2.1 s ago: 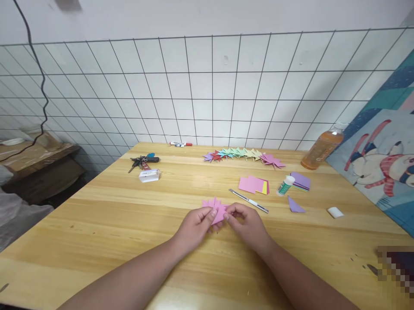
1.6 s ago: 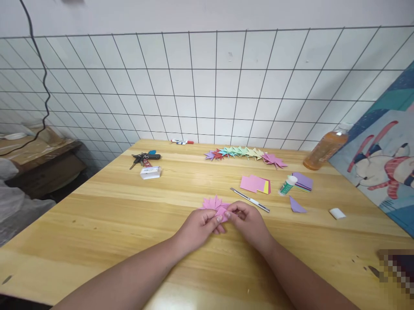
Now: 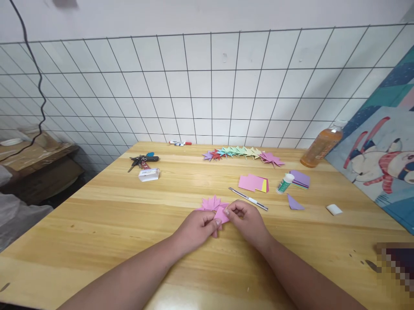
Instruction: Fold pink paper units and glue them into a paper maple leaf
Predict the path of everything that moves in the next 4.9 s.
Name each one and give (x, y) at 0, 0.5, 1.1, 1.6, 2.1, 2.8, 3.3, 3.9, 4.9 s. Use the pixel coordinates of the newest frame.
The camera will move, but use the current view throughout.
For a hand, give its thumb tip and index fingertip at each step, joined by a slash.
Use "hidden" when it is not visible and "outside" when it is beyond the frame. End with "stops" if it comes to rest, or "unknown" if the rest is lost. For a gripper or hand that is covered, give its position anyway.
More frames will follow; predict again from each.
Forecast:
pink folded paper piece: (221, 215) (224, 207) (222, 206) (230, 205) (226, 209) (226, 209) (222, 210) (224, 217) (218, 203)
left hand: (221, 219)/(220, 231) (218, 211)/(217, 225) (221, 212)/(219, 223) (221, 215)/(222, 224) (223, 218)/(222, 226) (216, 208)/(222, 215) (215, 205)/(220, 209) (215, 204)/(223, 207) (219, 209)/(218, 215)
right hand: (224, 210)/(226, 214) (224, 209)/(225, 212) (222, 211)/(223, 212) (230, 208)/(234, 211) (225, 211)/(228, 216) (226, 211)/(227, 211) (235, 212)/(226, 200) (235, 218)/(222, 218) (228, 219)/(216, 216)

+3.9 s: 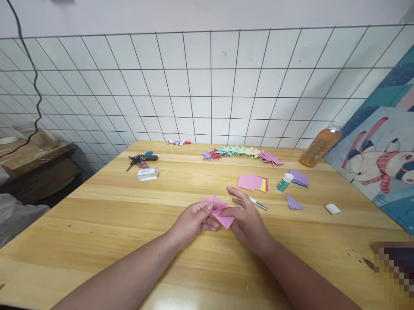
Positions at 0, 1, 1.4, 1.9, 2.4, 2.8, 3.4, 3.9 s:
pink folded paper piece: (223, 217) (218, 202) (221, 209) (223, 206) stops
left hand: (214, 204)/(222, 207) (218, 208)/(217, 215) (220, 212)/(218, 220) (223, 219)/(223, 223) (223, 219)/(222, 226) (224, 218)/(221, 224) (221, 214)/(220, 221) (224, 216)/(221, 224)
right hand: (235, 217)/(221, 218) (228, 218)/(216, 216) (229, 222)/(220, 217) (226, 212)/(229, 215) (227, 211)/(231, 214) (226, 210)/(231, 215) (221, 213)/(220, 209) (220, 214)/(219, 212)

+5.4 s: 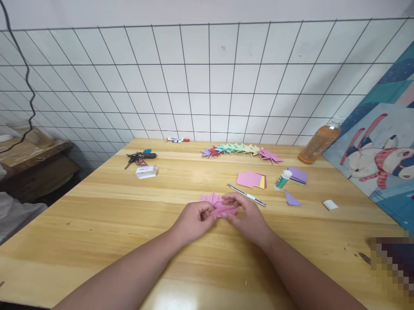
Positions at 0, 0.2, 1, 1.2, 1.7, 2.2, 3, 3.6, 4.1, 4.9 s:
pink folded paper piece: (224, 210) (224, 205) (222, 207) (225, 207) (226, 210) (223, 214) (223, 215) stops
left hand: (218, 216)/(211, 221) (218, 211)/(214, 215) (222, 213)/(221, 218) (217, 209)/(219, 215) (218, 209)/(218, 215) (216, 206)/(219, 211) (219, 210)/(218, 217) (219, 213)/(217, 220) (217, 214)/(219, 217) (216, 216)/(217, 222)
right hand: (225, 213)/(224, 199) (226, 208)/(228, 207) (220, 211)/(221, 204) (221, 210)/(223, 208) (223, 208)/(219, 205) (226, 210)/(220, 211) (227, 211)/(221, 215) (229, 211)/(218, 208) (221, 211)/(221, 213) (223, 214)/(220, 217)

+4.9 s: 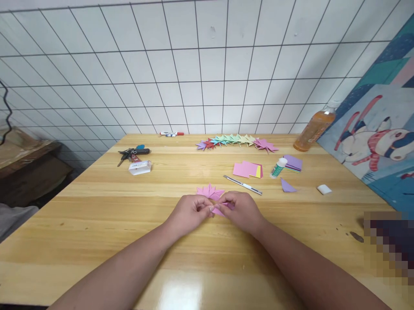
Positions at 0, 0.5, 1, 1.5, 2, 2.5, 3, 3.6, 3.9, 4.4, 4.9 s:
pink folded paper piece: (219, 208) (220, 209) (216, 202) (220, 221) (219, 212) (214, 205) (212, 202) (212, 199) (212, 197) stops
left hand: (213, 207)/(214, 212) (212, 205)/(211, 209) (219, 199)/(220, 208) (224, 220)/(215, 231) (223, 215)/(217, 225) (217, 204)/(213, 209) (213, 198)/(218, 201) (213, 200)/(217, 203) (215, 202)/(217, 207) stops
right hand: (219, 205)/(217, 208) (225, 200)/(221, 194) (219, 196)/(216, 195) (223, 202)/(227, 207) (224, 195)/(228, 202) (218, 203)/(218, 206) (222, 205)/(213, 206) (223, 204)/(217, 205) (218, 203)/(218, 202) (214, 203)/(216, 191) (220, 195)/(219, 201)

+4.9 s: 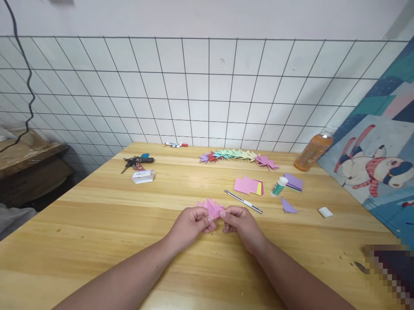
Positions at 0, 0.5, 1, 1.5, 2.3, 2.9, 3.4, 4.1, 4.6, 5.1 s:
pink folded paper piece: (214, 210) (214, 211) (214, 212) (215, 223) (210, 222) (216, 215) (220, 216) (216, 221) (216, 221) (213, 223)
left hand: (217, 216)/(215, 223) (219, 221)/(217, 225) (216, 217)/(215, 226) (215, 223)/(216, 218) (212, 211)/(212, 216) (216, 220)/(216, 226) (212, 218)/(218, 216) (214, 223)/(218, 205) (218, 215)/(219, 217) (217, 215)/(216, 220)
right hand: (221, 211)/(219, 217) (217, 215)/(219, 219) (216, 217)/(219, 217) (219, 219)/(224, 224) (216, 220)/(219, 227) (220, 225)/(217, 203) (222, 214)/(222, 214) (219, 219)/(215, 218) (226, 216)/(222, 216) (221, 219)/(216, 219)

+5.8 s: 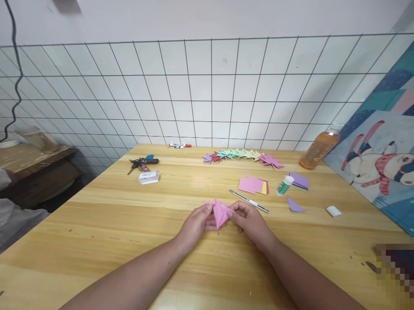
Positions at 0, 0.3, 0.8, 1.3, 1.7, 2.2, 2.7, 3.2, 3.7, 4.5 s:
pink folded paper piece: (221, 214) (223, 217) (225, 216) (226, 217) (225, 224) (224, 224) (223, 226) (225, 224) (225, 225) (225, 220)
left hand: (216, 206)/(223, 212) (227, 216)/(227, 222) (228, 222)/(227, 229) (223, 219)/(224, 218) (226, 220)/(223, 225) (225, 217)/(223, 223) (224, 215)/(223, 224) (225, 216)/(223, 225) (223, 219)/(225, 227) (220, 222)/(221, 232)
right hand: (226, 212)/(230, 216) (226, 213)/(229, 217) (227, 212)/(228, 213) (230, 220)/(233, 221) (227, 218)/(225, 216) (226, 217)/(223, 218) (230, 221)/(220, 224) (225, 216)/(225, 221) (225, 219)/(226, 224) (226, 216)/(228, 220)

